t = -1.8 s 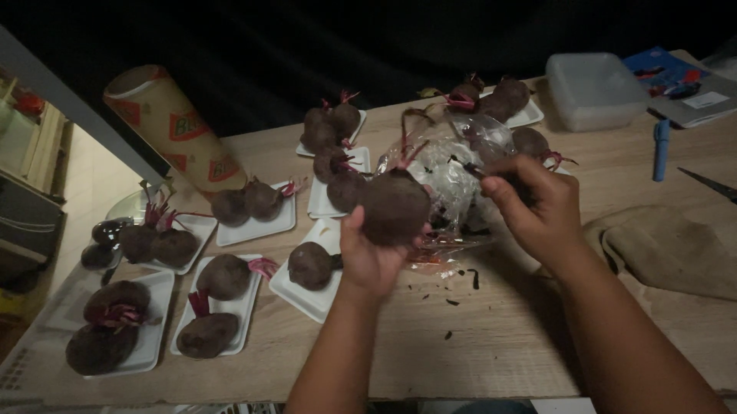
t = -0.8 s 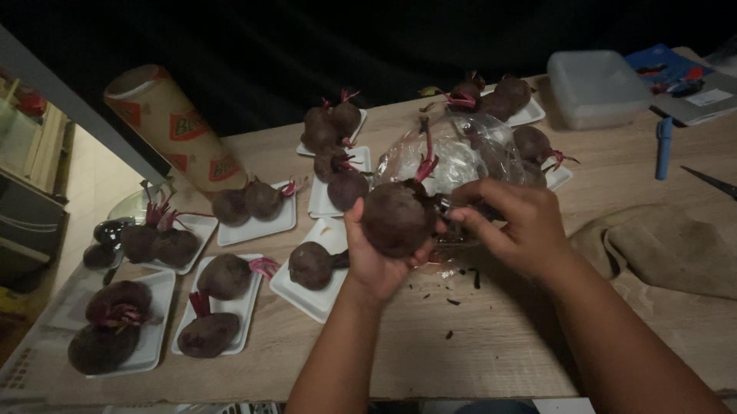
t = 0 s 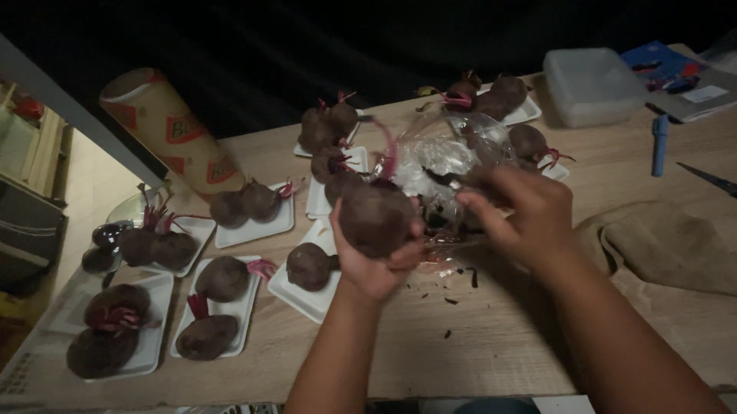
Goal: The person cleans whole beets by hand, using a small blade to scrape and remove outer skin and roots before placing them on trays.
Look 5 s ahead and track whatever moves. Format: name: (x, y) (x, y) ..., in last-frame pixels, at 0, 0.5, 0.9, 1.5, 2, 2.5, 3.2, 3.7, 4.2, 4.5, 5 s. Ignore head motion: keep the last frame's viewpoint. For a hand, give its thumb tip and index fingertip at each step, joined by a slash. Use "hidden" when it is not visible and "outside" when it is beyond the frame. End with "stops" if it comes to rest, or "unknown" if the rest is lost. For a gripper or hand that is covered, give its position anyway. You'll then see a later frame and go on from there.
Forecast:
large beet with thin pink stems: (375, 217) (350, 221) (228, 218) (209, 335) (251, 299) (266, 338) (273, 324) (263, 335) stops
beet with thick dark stems: (307, 267) (307, 267) (307, 267) (307, 267) (307, 267) (307, 267) (307, 267) (305, 269) (332, 182) (395, 195) (393, 202)
small knife with green handle: (463, 187) (480, 175) (489, 160) hidden hidden (460, 176) (459, 172) (459, 172) (474, 164) (490, 155) (478, 170)
left hand: (340, 202)/(415, 198) (333, 200)/(389, 210) (158, 223)/(269, 180) (202, 345)/(170, 311) (276, 309)/(223, 280) (297, 341)/(225, 331) (306, 313)/(269, 281) (305, 297)/(291, 252) (293, 186)/(340, 160) (371, 194)/(397, 176) (357, 204)/(400, 186)
right hand: (457, 197)/(471, 184) (475, 181)/(504, 171) (478, 163)/(503, 161) (476, 171)/(483, 156) (476, 160)/(467, 158) (459, 180)/(470, 172) (459, 177)/(469, 168) (458, 177)/(474, 172) (470, 171)/(488, 163) (497, 165)/(507, 162) (479, 175)/(488, 171)

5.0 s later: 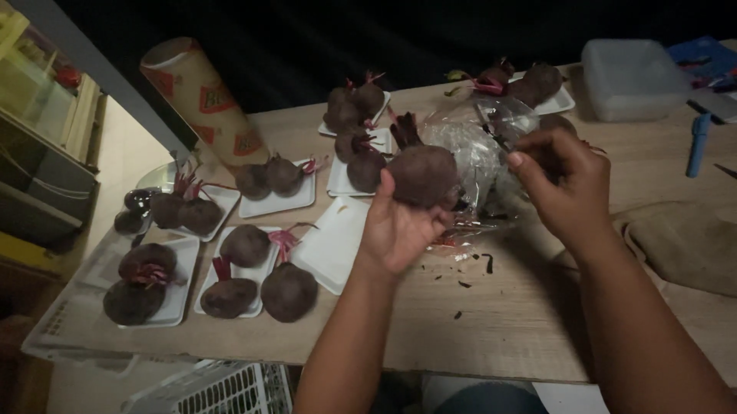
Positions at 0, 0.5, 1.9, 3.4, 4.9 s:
beet with thick dark stems: (421, 176) (392, 157) (417, 163) (404, 159) (421, 183)
small knife with green handle: (510, 149) (486, 205) (466, 197) (485, 171) (487, 181)
left hand: (387, 174)/(430, 162) (365, 180)/(406, 158) (383, 178)/(423, 152) (380, 175)/(408, 150) (459, 206)/(404, 157)
right hand: (511, 154)/(520, 150) (484, 179)/(462, 164) (463, 188)/(463, 158) (481, 180)/(486, 156) (479, 190)/(494, 176)

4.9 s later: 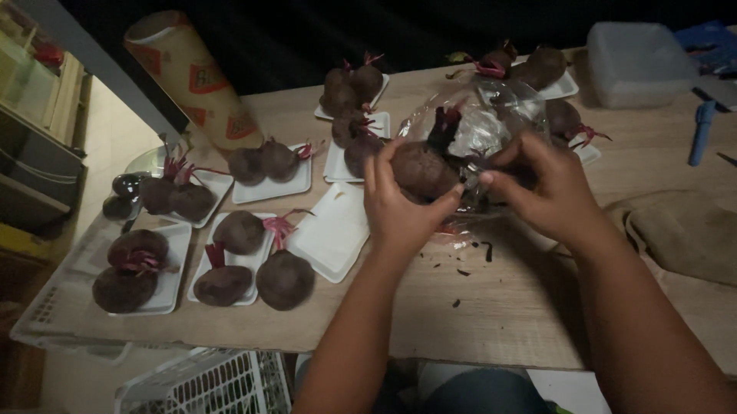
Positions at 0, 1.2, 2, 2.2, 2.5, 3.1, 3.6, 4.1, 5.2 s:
small knife with green handle: (489, 170) (485, 171) (482, 169) (481, 169) (480, 172) (483, 159) (478, 169) (470, 171) (472, 165)
left hand: (460, 196)/(404, 144) (464, 205)/(420, 152) (469, 196)/(415, 145) (463, 196)/(416, 145) (468, 204)/(420, 148) (465, 196)/(408, 145) (460, 191)/(400, 142) (451, 184)/(405, 148) (454, 187)/(416, 151)
right hand: (481, 179)/(496, 165) (476, 177)/(492, 169) (478, 176)/(491, 168) (480, 174)/(494, 170) (474, 180)/(489, 172) (477, 175)/(495, 163) (476, 175)/(486, 171) (466, 175)/(480, 171) (468, 169)/(482, 169)

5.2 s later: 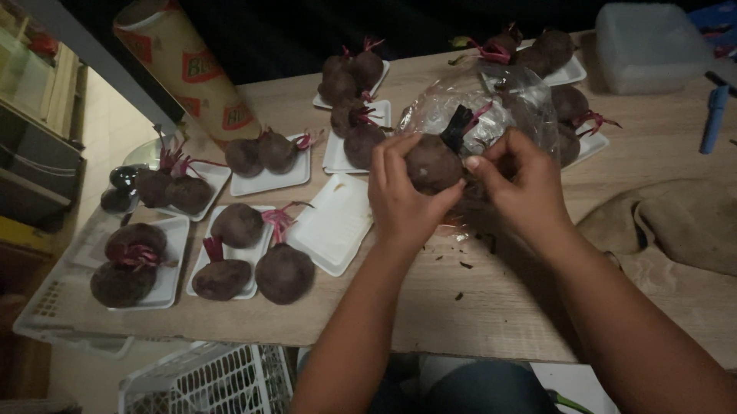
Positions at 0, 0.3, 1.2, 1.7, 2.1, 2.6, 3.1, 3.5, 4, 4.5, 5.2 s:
beet with thick dark stems: (431, 164) (432, 165) (417, 156) (431, 154) (437, 147) (425, 148) (425, 147) (429, 148) (425, 149) (426, 153) (425, 160)
small knife with green handle: (476, 155) (476, 158) (518, 129) (517, 128) (518, 128) (529, 122) (492, 147) (492, 148) (487, 149) stops
left hand: (458, 179)/(418, 142) (457, 182)/(421, 143) (447, 173)/(396, 129) (409, 152)/(411, 130) (411, 148)/(430, 127) (396, 145)/(410, 128) (444, 171)/(394, 124) (438, 173)/(404, 131) (452, 175)/(400, 122) (453, 186)/(400, 134) (464, 190)/(402, 140)
right hand: (472, 159)/(486, 160) (472, 161)/(488, 161) (517, 133)/(535, 144) (517, 133)/(536, 144) (520, 131)/(533, 142) (531, 125)/(542, 135) (491, 146)/(502, 148) (491, 146)/(501, 147) (483, 152)/(494, 150) (482, 154)/(493, 150) (477, 165)/(493, 156)

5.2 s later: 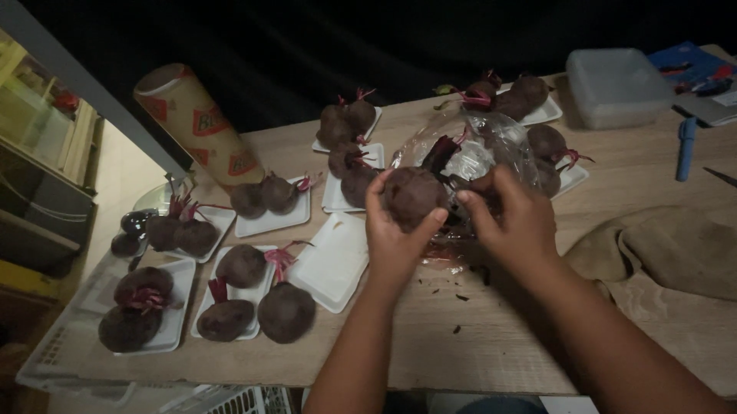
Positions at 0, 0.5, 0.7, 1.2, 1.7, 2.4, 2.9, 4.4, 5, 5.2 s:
small knife with green handle: (468, 187) (466, 191) (464, 192) (463, 192) (462, 192) (478, 176) (470, 185) (469, 189) (484, 172) (484, 172)
left hand: (450, 223)/(392, 179) (452, 215)/(387, 172) (453, 221)/(392, 173) (443, 215)/(397, 178) (429, 209)/(411, 187) (432, 211)/(401, 182) (450, 218)/(389, 173) (459, 226)/(400, 181) (445, 215)/(389, 176) (454, 217)/(390, 174)
right hand: (462, 199)/(477, 191) (462, 197)/(470, 194) (465, 195)/(472, 193) (462, 195)/(471, 193) (459, 197)/(469, 195) (470, 188)/(486, 185) (466, 191)/(475, 186) (458, 198)/(471, 190) (485, 174)/(495, 177) (484, 173)/(494, 172)

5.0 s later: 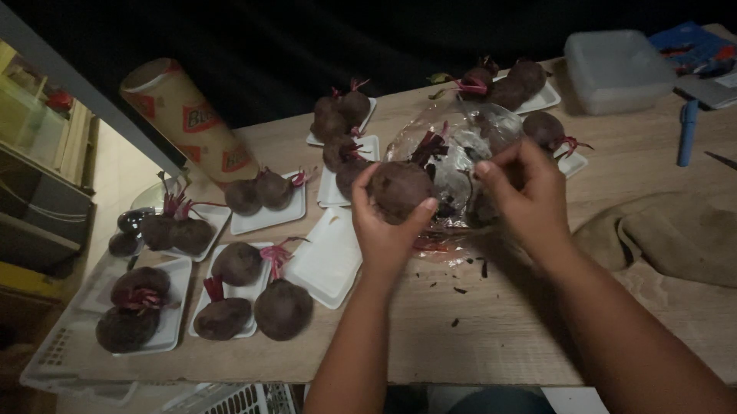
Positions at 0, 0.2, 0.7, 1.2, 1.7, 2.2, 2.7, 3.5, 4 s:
beet with thick dark stems: (401, 191) (405, 189) (407, 189) (410, 189) (409, 187) (408, 184) (413, 185) (416, 188) (403, 184)
small knife with green handle: (480, 162) (480, 162) (482, 167) (475, 173) (475, 174) (480, 176) (479, 174) (480, 195) (478, 167)
left hand: (440, 208)/(382, 169) (449, 209)/(383, 167) (447, 212)/(383, 169) (446, 209)/(386, 165) (447, 214)/(386, 165) (440, 219)/(386, 165) (428, 220)/(393, 162) (448, 225)/(391, 167) (447, 206)/(381, 161)
right hand: (481, 165)/(491, 167) (480, 163)/(491, 162) (480, 170)/(487, 169) (476, 178)/(485, 170) (472, 184)/(481, 173) (474, 183)/(483, 175) (479, 173)/(482, 173) (472, 172)/(476, 185) (484, 173)/(495, 169)

